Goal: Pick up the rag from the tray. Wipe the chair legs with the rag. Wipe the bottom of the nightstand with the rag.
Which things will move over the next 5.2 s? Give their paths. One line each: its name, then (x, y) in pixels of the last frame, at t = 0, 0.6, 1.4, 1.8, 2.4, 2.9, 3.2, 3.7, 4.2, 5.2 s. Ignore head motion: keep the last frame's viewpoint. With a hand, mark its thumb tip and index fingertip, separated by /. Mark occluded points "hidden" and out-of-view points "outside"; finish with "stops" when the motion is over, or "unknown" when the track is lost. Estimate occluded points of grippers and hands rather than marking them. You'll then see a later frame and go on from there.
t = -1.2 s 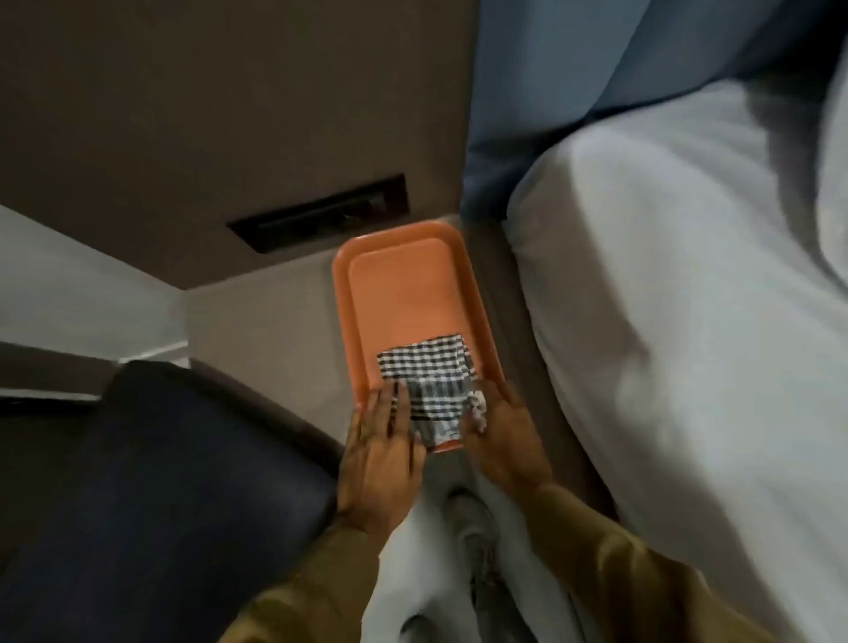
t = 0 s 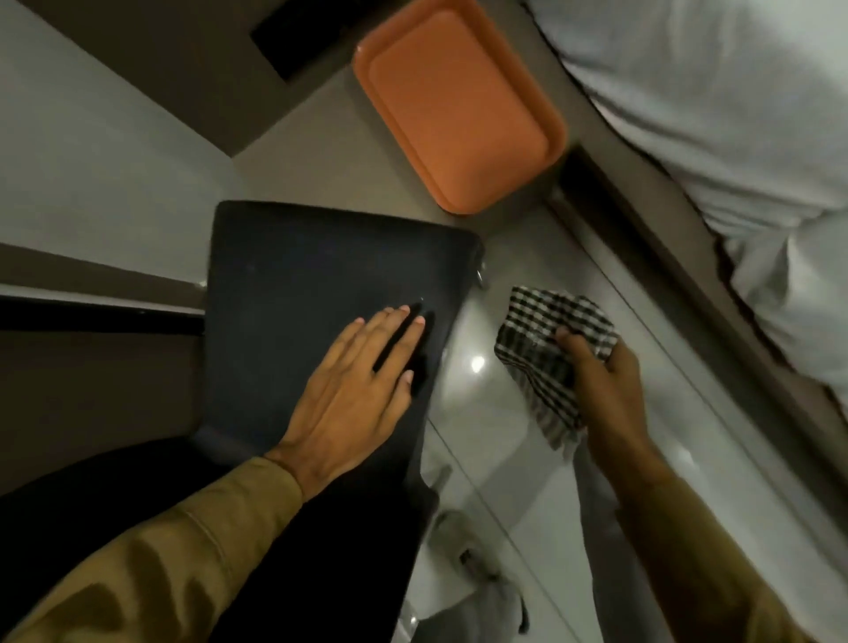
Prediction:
black and white checkered rag: (550, 351) (490, 515) (456, 488) (442, 476) (423, 478) (444, 465) (441, 467) (438, 470) (532, 310) (484, 253)
left hand: (407, 369)/(412, 314) (452, 422)/(455, 371) unknown
right hand: (561, 330)/(568, 312) (486, 529)/(489, 509) unknown

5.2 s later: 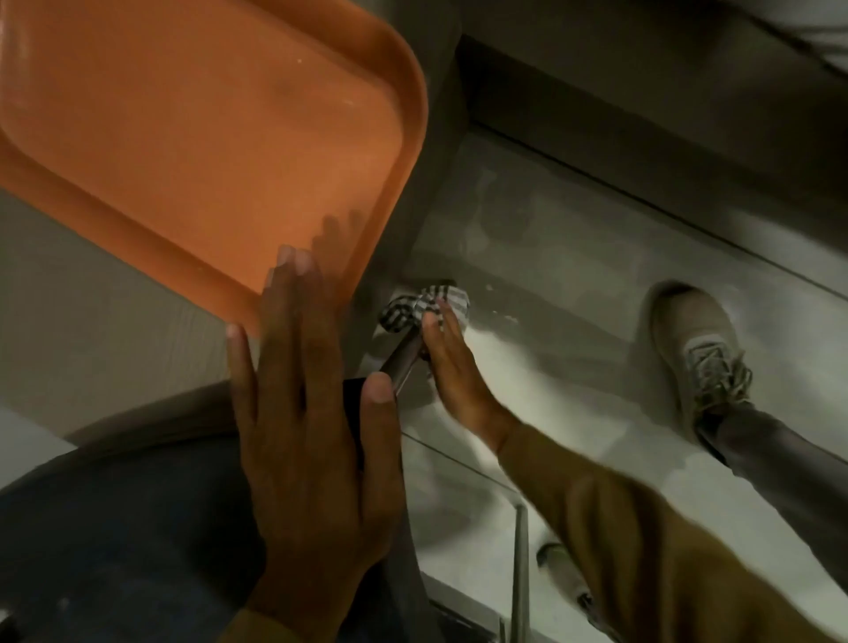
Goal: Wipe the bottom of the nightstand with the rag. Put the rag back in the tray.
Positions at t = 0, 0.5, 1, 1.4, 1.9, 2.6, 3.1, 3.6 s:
black and white checkered rag: (421, 308) (407, 316) (393, 346) (416, 299) (423, 292) (418, 295) (516, 350) (61, 226)
left hand: (361, 377)/(305, 277) (367, 370)/(309, 272) (377, 375)/(315, 296) (364, 377)/(319, 280) (385, 378)/(323, 271) (368, 372)/(300, 271) (283, 353)/(214, 261) outside
right hand: (423, 308)/(427, 284) (410, 322)/(397, 298) (401, 383)/(399, 328) (424, 289)/(417, 279) (431, 280)/(408, 285) (417, 299)/(417, 292) (560, 262)/(513, 291) (153, 237)/(22, 90)

